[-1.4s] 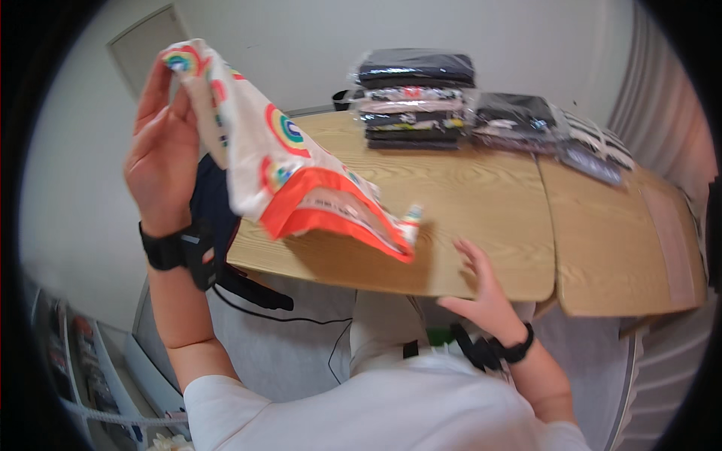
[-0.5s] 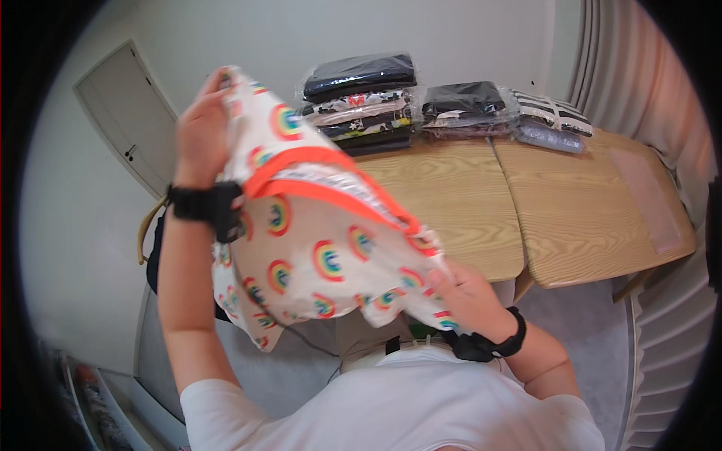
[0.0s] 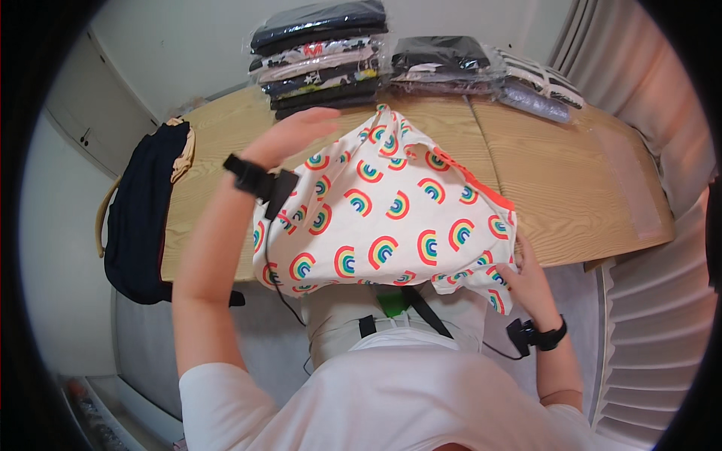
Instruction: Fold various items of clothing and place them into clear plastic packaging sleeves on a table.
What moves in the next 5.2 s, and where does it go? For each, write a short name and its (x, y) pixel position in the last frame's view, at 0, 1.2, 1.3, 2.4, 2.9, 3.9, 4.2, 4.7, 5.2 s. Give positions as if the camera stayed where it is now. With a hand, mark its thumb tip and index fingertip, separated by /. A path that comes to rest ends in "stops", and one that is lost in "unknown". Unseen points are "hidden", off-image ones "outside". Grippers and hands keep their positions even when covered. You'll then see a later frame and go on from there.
white rainbow-print T-shirt: (384, 214) (377, 204) (376, 204) (382, 193) (380, 195) (373, 173) stops
left hand: (335, 130)/(338, 117) (252, 141)/(255, 149) (257, 144)/(257, 149) (216, 241)/(219, 248) (272, 280)/(277, 271) (236, 227)/(245, 218) (270, 240)/(264, 218) (287, 257)/(283, 229) (274, 261)/(274, 228)
right hand: (499, 267)/(510, 236) (462, 107)/(465, 103) (454, 117)/(455, 108) (566, 227)/(560, 226) (495, 271)/(496, 251) (516, 176)/(501, 167) (513, 185)/(512, 179) (502, 186)/(508, 193) (507, 208)/(520, 208)

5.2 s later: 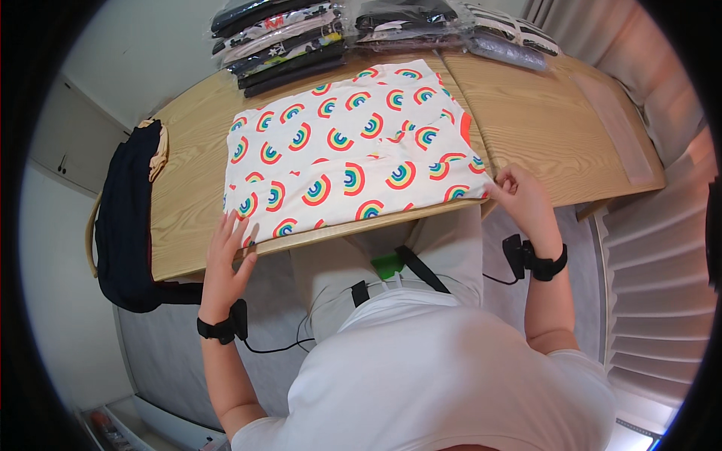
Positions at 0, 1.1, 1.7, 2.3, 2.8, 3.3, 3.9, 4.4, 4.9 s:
white rainbow-print T-shirt: (352, 152) (349, 156) (353, 161) (347, 175) (347, 174) (345, 179) (347, 183) stops
left hand: (252, 255)/(248, 221) (232, 123)/(237, 113) (252, 125)/(252, 117) (216, 171)/(213, 161) (230, 177)/(221, 189) (219, 184)/(223, 193) (246, 193)/(240, 197) (214, 187)/(215, 201) (244, 197)/(232, 197)
right hand: (491, 185)/(506, 185) (409, 72)/(410, 69) (418, 81)/(422, 73) (453, 120)/(452, 118) (431, 155)/(422, 126) (413, 197)/(409, 163) (396, 193)/(397, 157) stops

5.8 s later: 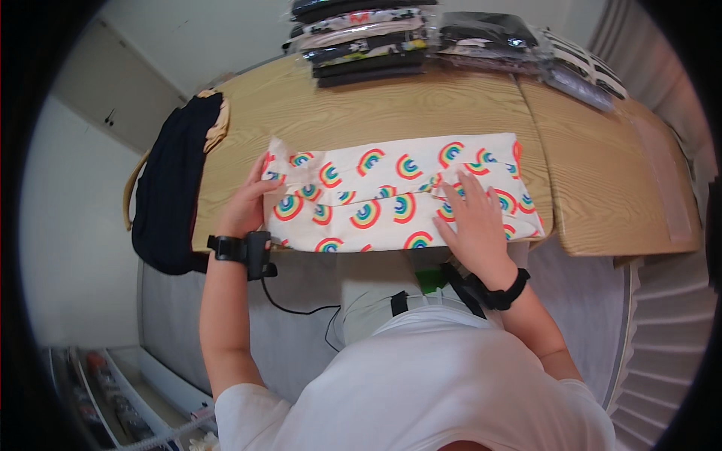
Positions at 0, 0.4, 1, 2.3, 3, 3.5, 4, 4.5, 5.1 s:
white rainbow-print T-shirt: (400, 194) (392, 199) (390, 199) (378, 205) (378, 207) (365, 205) (425, 190) (419, 184) (421, 181)
left hand: (275, 180)/(276, 151) (271, 190)/(267, 181) (269, 189)/(285, 194) (279, 254)/(287, 251) (286, 223)/(303, 218) (236, 225)/(257, 209) (419, 113)/(417, 119) (391, 232)/(404, 209) (376, 242)/(396, 222)
right hand: (439, 219)/(448, 187) (440, 220)/(446, 186) (450, 220)/(450, 187) (453, 214)/(452, 183) (463, 217)/(456, 186) (429, 219)/(424, 187) (492, 149)/(458, 161) (455, 164)/(450, 163) (468, 133)/(461, 143)

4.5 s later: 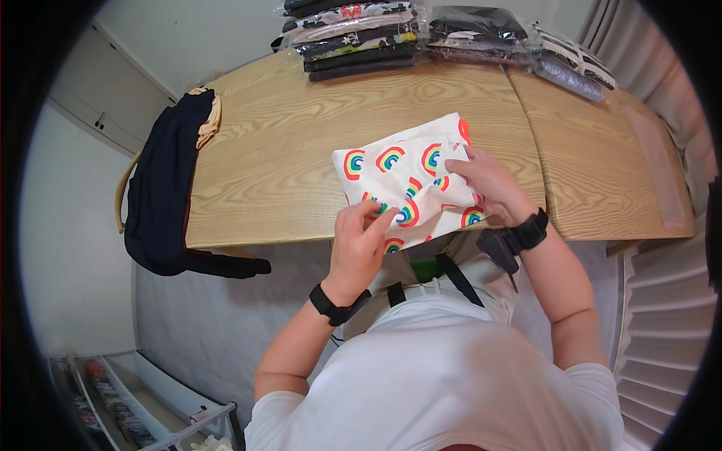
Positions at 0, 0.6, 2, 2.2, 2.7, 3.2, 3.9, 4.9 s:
white rainbow-print T-shirt: (408, 183) (410, 179) (409, 175) (412, 176) (410, 177) (422, 178) stops
left hand: (383, 233)/(394, 210) (368, 244)/(386, 222) (378, 243)/(395, 218) (377, 245)/(396, 220) (380, 243)/(387, 210) (380, 238)/(402, 217) (380, 243)/(400, 220) (402, 252)/(416, 231)
right hand: (445, 159)/(440, 159) (457, 127)/(449, 138) (449, 157)/(467, 145) (444, 155)/(454, 148) (428, 143)/(426, 131) (460, 153)/(455, 138) (500, 174)/(502, 134) (446, 162)/(448, 128)

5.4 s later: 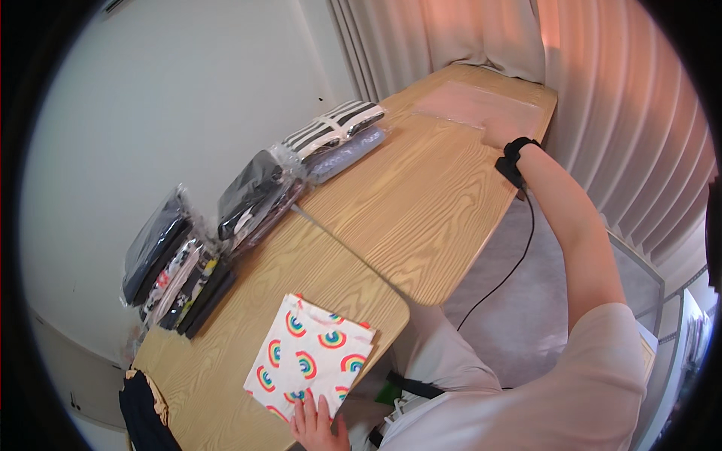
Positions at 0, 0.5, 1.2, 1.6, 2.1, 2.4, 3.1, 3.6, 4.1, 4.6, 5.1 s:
white rainbow-print T-shirt: (308, 359) (309, 360) (310, 356) (280, 392) (303, 394) (319, 397) (322, 412) (332, 414) (414, 409) (504, 115) (511, 138)
clear plastic packaging sleeve: (476, 109) (479, 108) (443, 137) (366, 232) (318, 225) (325, 224) (317, 211) (317, 211) (317, 211) (317, 211) (325, 260)
left hand: (337, 420)/(323, 399) (327, 427)/(318, 403) (325, 420)/(323, 398) (322, 427)/(311, 410) (344, 410)/(329, 404) (373, 399)/(354, 393) (361, 415)/(345, 411) (336, 442)/(326, 425) outside/(415, 425) (446, 276)/(417, 247) (440, 280)/(408, 263)
right hand: (479, 141)/(483, 128) (514, 132)/(515, 130) (436, 153)/(437, 157) (372, 314)/(375, 309) (393, 289)/(390, 278) (424, 272)/(410, 258) (374, 379)/(340, 402) (353, 377)/(336, 397) (414, 366)/(401, 385) (513, 150)/(505, 135) (514, 149)/(508, 144)

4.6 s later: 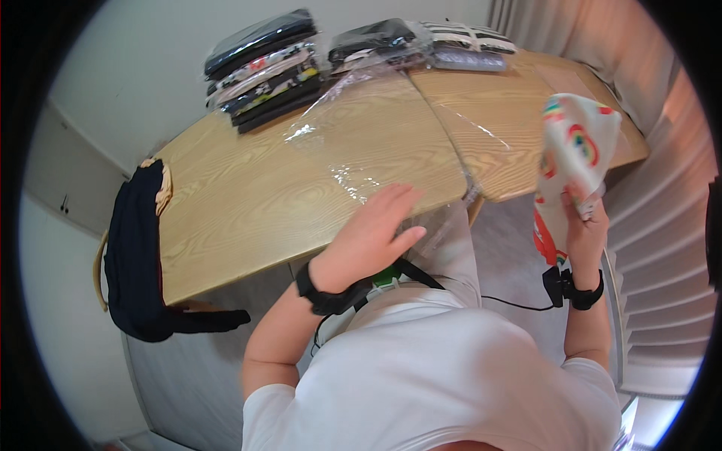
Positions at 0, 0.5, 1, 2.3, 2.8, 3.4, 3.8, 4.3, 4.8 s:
white rainbow-print T-shirt: (572, 169) (567, 201) (539, 172) (363, 253) (310, 213) (308, 240) (310, 241) (282, 209) (219, 236)
clear plastic packaging sleeve: (389, 141) (358, 167) (257, 228) (221, 247) (226, 233) (240, 231) (249, 237) (274, 225) (250, 245)
left hand: (419, 232)/(420, 193) (417, 246)/(408, 211) (319, 283)/(298, 253) (263, 319)/(233, 268) (282, 302)/(242, 237) (304, 321)/(266, 299) (317, 338)/(305, 347) (337, 326)/(344, 337) (333, 357)/(339, 365)
right hand: (557, 200)/(561, 186) (561, 210)/(562, 205) (536, 201)/(532, 184) (418, 265)/(407, 250) (325, 225)/(340, 209) (338, 218)/(325, 177) (331, 207)/(332, 200) (303, 190)/(296, 183) (229, 233)/(228, 230)

